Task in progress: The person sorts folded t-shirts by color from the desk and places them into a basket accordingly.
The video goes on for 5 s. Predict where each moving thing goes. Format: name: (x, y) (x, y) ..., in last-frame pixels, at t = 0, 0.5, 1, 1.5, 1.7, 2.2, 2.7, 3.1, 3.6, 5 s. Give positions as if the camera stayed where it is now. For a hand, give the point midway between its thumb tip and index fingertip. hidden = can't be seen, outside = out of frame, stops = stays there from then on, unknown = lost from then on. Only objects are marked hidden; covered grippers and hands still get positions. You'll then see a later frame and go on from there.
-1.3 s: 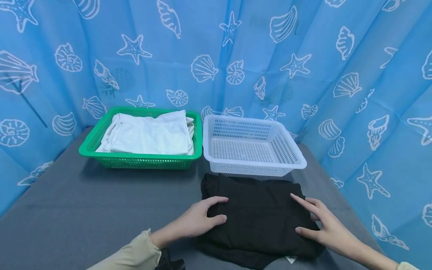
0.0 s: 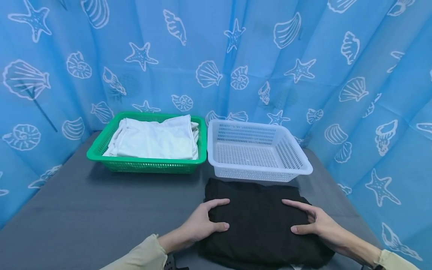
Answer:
folded black t-shirt: (258, 223) (257, 214) (254, 219) (254, 219) (255, 213) (257, 204) (259, 191) (258, 202) (251, 219) (237, 217)
left hand: (235, 214) (228, 201) (228, 206) (228, 206) (227, 202) (227, 192) (223, 179) (227, 186) (224, 196) (213, 196)
right hand: (290, 213) (289, 200) (280, 207) (280, 203) (283, 197) (289, 188) (292, 173) (288, 189) (292, 208) (276, 208)

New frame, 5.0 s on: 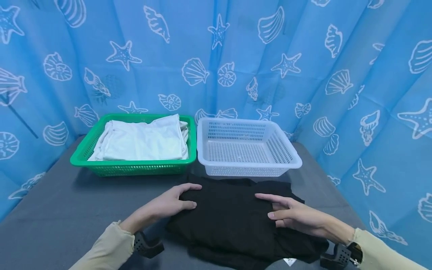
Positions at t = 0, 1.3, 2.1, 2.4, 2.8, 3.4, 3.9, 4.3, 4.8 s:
folded black t-shirt: (228, 215) (243, 144) (237, 151) stops
left hand: (204, 196) (218, 144) (208, 131) (205, 176) (205, 197) (220, 203) (221, 210) (217, 210) (217, 209)
right hand: (267, 203) (277, 133) (280, 144) (290, 182) (295, 191) (282, 192) (284, 206) (285, 206) (281, 205)

